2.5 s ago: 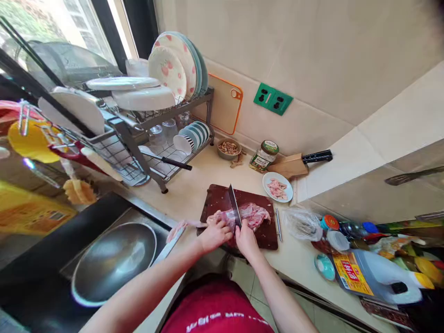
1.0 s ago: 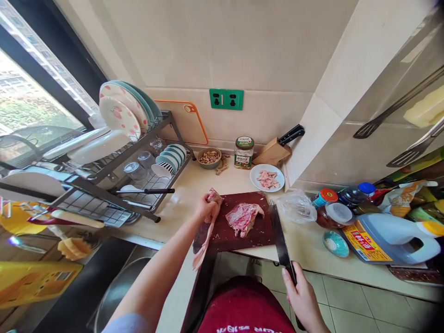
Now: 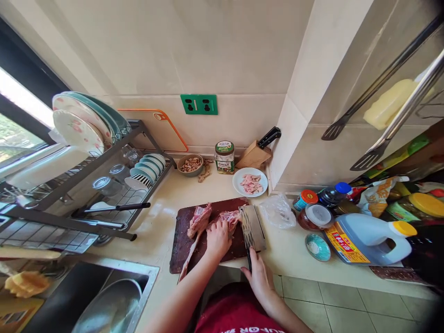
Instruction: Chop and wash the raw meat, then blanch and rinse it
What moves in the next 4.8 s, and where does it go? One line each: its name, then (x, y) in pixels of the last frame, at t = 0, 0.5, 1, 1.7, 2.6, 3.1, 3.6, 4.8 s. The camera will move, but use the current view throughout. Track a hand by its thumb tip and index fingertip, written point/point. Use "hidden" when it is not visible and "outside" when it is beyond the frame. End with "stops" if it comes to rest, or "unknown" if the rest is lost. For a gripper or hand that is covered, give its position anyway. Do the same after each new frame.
cleaver with black handle: (251, 233) (258, 246) (258, 246) (258, 246) (258, 246) (258, 246) (258, 246) (247, 241)
raw poultry piece with long leg: (199, 220) (199, 220) (199, 220) (199, 220) (199, 220) (199, 220) (204, 221) (205, 197)
raw poultry chunk: (230, 220) (228, 218) (225, 215) (242, 199) (216, 196) (286, 229) hidden (271, 212)
clear plastic bag: (279, 212) (276, 210) (270, 196) (239, 198) (228, 211) (289, 215) hidden (283, 206)
right hand: (249, 266)/(249, 250) (286, 213)/(286, 211) (276, 186)/(275, 183) (246, 223)/(240, 207) (243, 225)/(244, 230) (318, 198)/(321, 203) unknown

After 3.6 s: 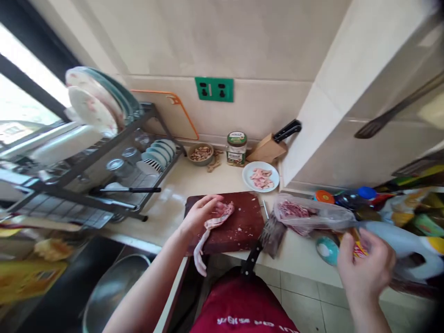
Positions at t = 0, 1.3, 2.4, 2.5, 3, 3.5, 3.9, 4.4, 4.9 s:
cleaver with black handle: (267, 240) (256, 236) (202, 220) (206, 224) (253, 249) (243, 235) stops
raw poultry piece with long leg: (218, 215) (219, 188) (221, 211) (221, 210) (228, 209) stops
left hand: (221, 203)/(225, 205) (208, 209)/(206, 210) (192, 240)/(193, 239) (187, 241)/(189, 242) (225, 207)/(229, 198) (224, 218)/(227, 203) (225, 217)/(227, 206) (231, 222)/(229, 210) (230, 223)/(228, 212)

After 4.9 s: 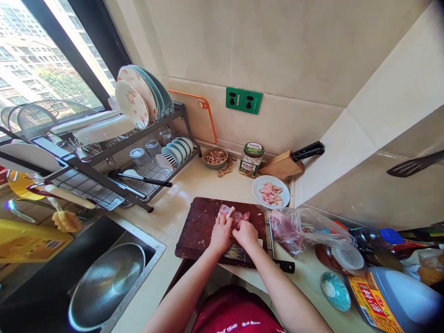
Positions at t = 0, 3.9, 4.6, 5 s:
raw poultry piece with long leg: (234, 216) (361, 269) (309, 232) (313, 227)
clear plastic bag: (304, 230) (324, 236) (311, 255) (296, 245)
left hand: (232, 234)/(232, 223) (343, 248)/(358, 258) (306, 222)/(311, 221) (308, 218)/(313, 218)
right hand: (237, 229)/(238, 230) (346, 243)/(335, 243) (347, 259)/(329, 250) (326, 256)/(321, 248)

